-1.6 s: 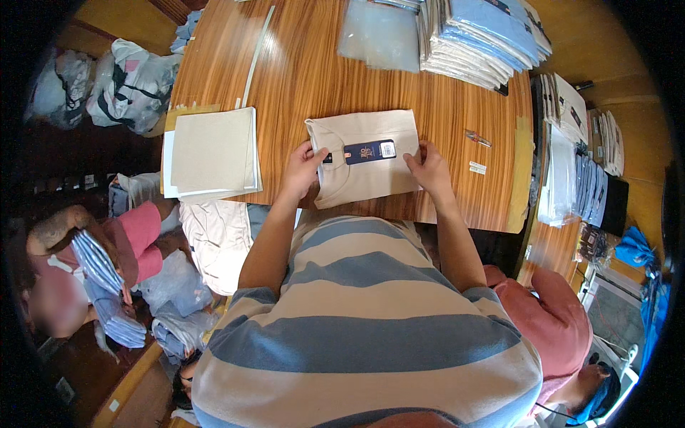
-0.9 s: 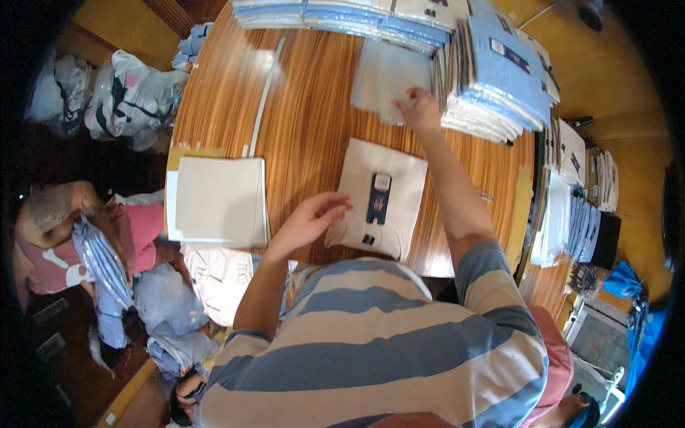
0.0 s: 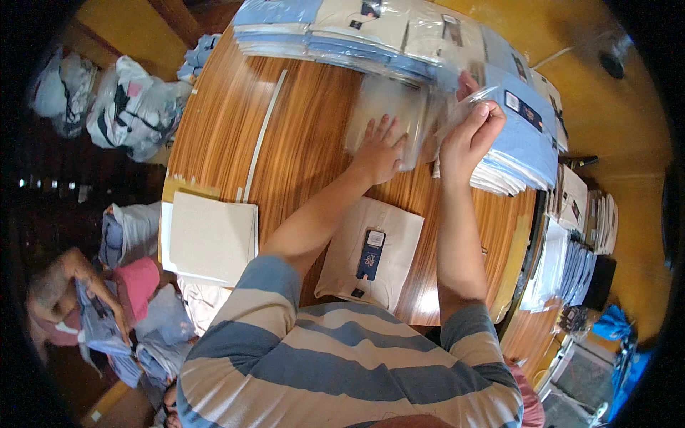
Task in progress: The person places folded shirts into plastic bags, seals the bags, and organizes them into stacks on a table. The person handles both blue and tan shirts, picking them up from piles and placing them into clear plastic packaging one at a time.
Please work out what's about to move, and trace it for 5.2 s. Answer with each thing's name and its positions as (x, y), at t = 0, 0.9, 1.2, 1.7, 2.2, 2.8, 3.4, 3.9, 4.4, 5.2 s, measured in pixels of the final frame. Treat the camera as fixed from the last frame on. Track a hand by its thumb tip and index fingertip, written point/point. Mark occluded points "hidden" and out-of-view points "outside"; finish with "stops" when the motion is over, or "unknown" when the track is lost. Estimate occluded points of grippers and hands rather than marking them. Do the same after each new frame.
clear plastic bag: (449, 107) (359, 218) (350, 232) (389, 258) (367, 206) (393, 163) (384, 186) (381, 183) (369, 187) (355, 192)
left hand: (399, 156)/(405, 133) (308, 205)/(333, 181) (307, 214)/(329, 175) (327, 240)/(365, 193) (345, 203)/(351, 196) (360, 164)/(351, 162) (353, 195)/(348, 188) (348, 199)/(345, 192) (339, 216)/(338, 199) (325, 190)/(324, 192)
right hand: (486, 106)/(476, 102) (393, 262)/(411, 249) (392, 267)/(410, 246) (421, 271)/(414, 253) (414, 208)/(412, 205) (423, 175)/(423, 170) (419, 203)/(420, 198) (422, 196)/(424, 191) (417, 201)/(415, 199) (428, 195)/(421, 194)

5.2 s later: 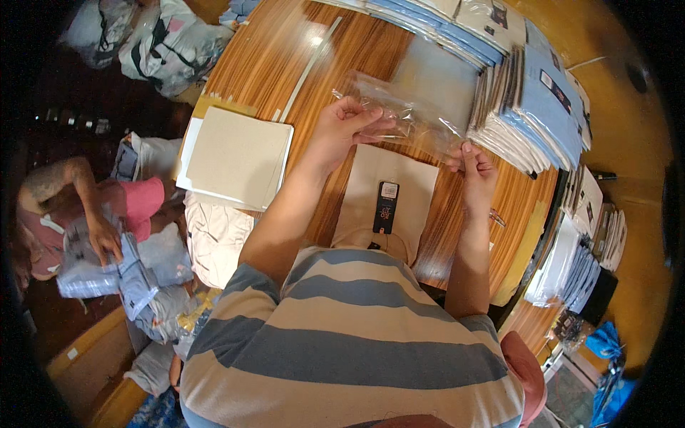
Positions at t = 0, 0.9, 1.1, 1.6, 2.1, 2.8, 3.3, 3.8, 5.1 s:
folded tan shirt with navy tag: (385, 207) (385, 207) (385, 207) (385, 207) (385, 207) (391, 169) (384, 175) (373, 216) (368, 150)
clear plastic bag: (405, 120) (401, 133) (400, 141) (398, 163) (392, 183) (388, 157) (383, 174) (372, 221) (369, 155)
left hand: (376, 112)/(374, 115) (365, 141)/(362, 139) (361, 148)/(359, 145) (349, 191)/(343, 180) (343, 214)/(343, 209) (401, 219)/(399, 210) (380, 264)/(402, 241) (344, 261)/(355, 257) (406, 203)/(418, 182)
right hand: (467, 147)/(459, 146) (435, 165)/(436, 165) (435, 175)/(436, 173) (430, 212)/(436, 208) (420, 234)/(426, 229) (423, 242)/(420, 244) (398, 210)/(391, 222) (388, 301)/(390, 297) (417, 220)/(421, 207)

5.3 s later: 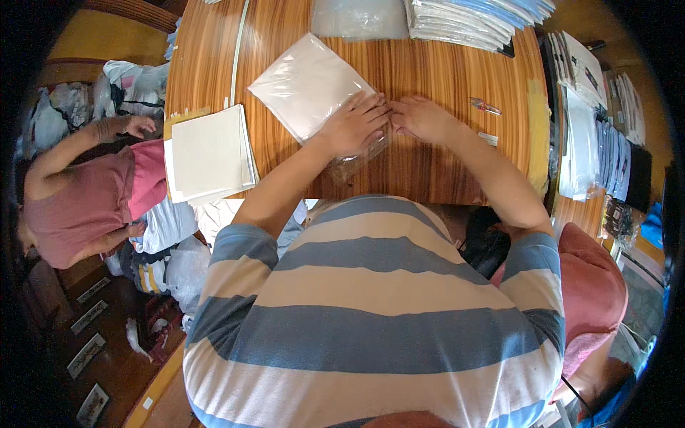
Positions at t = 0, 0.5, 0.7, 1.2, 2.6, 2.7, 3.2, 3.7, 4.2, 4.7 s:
left hand: (380, 133)/(388, 113) (382, 135)/(397, 122) (383, 137)/(399, 124) (371, 120)/(385, 104) (377, 139)/(396, 125) (378, 140)/(395, 126) (375, 139)/(396, 127) (379, 141)/(398, 127) stops
right hand: (400, 128)/(401, 121) (415, 146)/(416, 141) (421, 157)/(417, 149) (387, 148)/(382, 135) (395, 168)/(392, 158) (394, 173)/(393, 164) (373, 167)/(371, 158) (388, 193)/(382, 182) (363, 179)/(360, 170) (365, 192)/(359, 181)

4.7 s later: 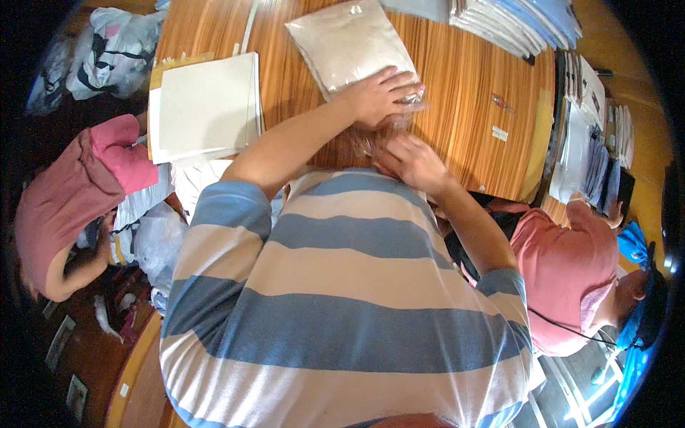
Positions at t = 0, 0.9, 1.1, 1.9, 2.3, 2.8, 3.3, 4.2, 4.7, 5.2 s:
folded tan shirt with navy tag: (353, 53) (361, 65) (357, 57) (357, 57) (357, 57) (357, 57) (353, 46) (368, 88) (373, 82) (396, 80)
clear plastic bag: (355, 60) (362, 72) (366, 83) (353, 56) (351, 60) (350, 54) (350, 52) (361, 102) (362, 92) (378, 84)
left hand: (402, 115)/(426, 106) (393, 134)/(411, 100) (359, 169)/(366, 135) (314, 78)/(320, 85) (311, 79)/(309, 85) (337, 74)/(328, 56) (349, 78)/(344, 49) (372, 114)/(368, 80) (362, 92)/(357, 61) (314, 78)/(321, 65)
right hand: (386, 165)/(380, 153) (423, 146)/(415, 116) (428, 144)/(424, 120) (405, 70)/(400, 74) (411, 64)/(406, 75) (401, 56)/(402, 69) (370, 59)/(381, 32) (364, 108)/(378, 77) (371, 93)/(388, 65) (427, 119)/(433, 105)

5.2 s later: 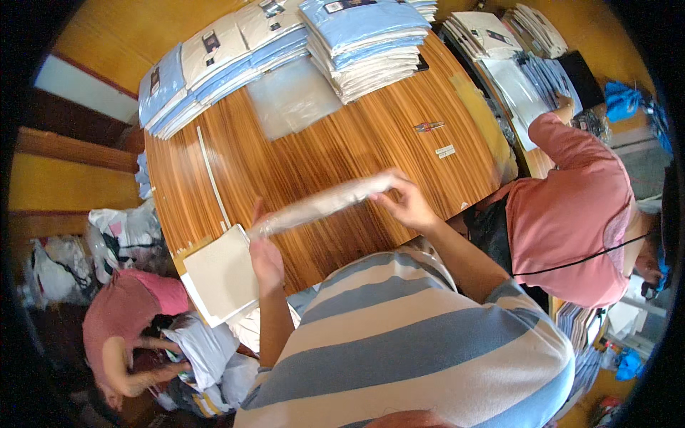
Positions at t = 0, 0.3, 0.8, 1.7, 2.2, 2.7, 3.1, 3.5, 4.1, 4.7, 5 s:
folded tan shirt with navy tag: (324, 203) (335, 200) (341, 183) (365, 6) hidden hidden hidden hidden hidden hidden hidden
clear plastic bag: (324, 203) (335, 200) (341, 183) (365, 6) hidden hidden hidden hidden hidden hidden hidden
left hand: (281, 228)/(281, 214) (308, 227)/(302, 214) (306, 212)/(303, 197) (330, 15)/(314, 22) (380, 219)/(375, 212) (395, 338)/(396, 339) (424, 346)/(426, 337) (427, 331)/(425, 323) (387, 363)/(387, 354) (404, 368)/(401, 360) (423, 377)/(420, 371)
right hand: (374, 200)/(371, 187) (395, 202)/(387, 188) (389, 172)/(394, 158) outside (354, 188)/(341, 185) (353, 350)/(346, 355) (392, 384)/(389, 382) (403, 376)/(401, 378) (418, 386)/(422, 390) (406, 374)/(405, 365) (408, 385)/(409, 376)

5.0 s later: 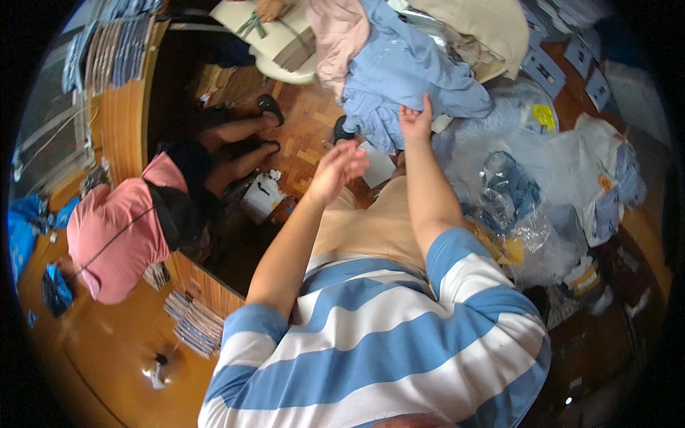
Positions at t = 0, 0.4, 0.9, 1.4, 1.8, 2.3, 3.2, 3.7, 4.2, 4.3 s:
unfolded light blue shirt: (409, 70) (414, 71) (407, 68) (383, 96) (393, 99) (412, 135) (388, 376) (426, 390) (410, 281) (410, 278)
left hand: (350, 149)/(356, 144) (383, 83)/(383, 94) (351, 57)/(364, 54) (322, 102)/(330, 106) (311, 77)/(321, 78) (339, 56)/(370, 77) (423, 275)/(419, 274) (491, 340)/(483, 335) (405, 232)/(402, 220) (392, 227)/(396, 218)
right hand: (428, 95)/(418, 93) (442, 108)/(438, 112) (487, 117)/(485, 115) (434, 148)/(441, 161) (477, 167)/(469, 172) (504, 307)/(521, 299) (390, 423)/(395, 420) (404, 409)/(404, 405) (368, 316)/(366, 312) (366, 314)/(364, 311)

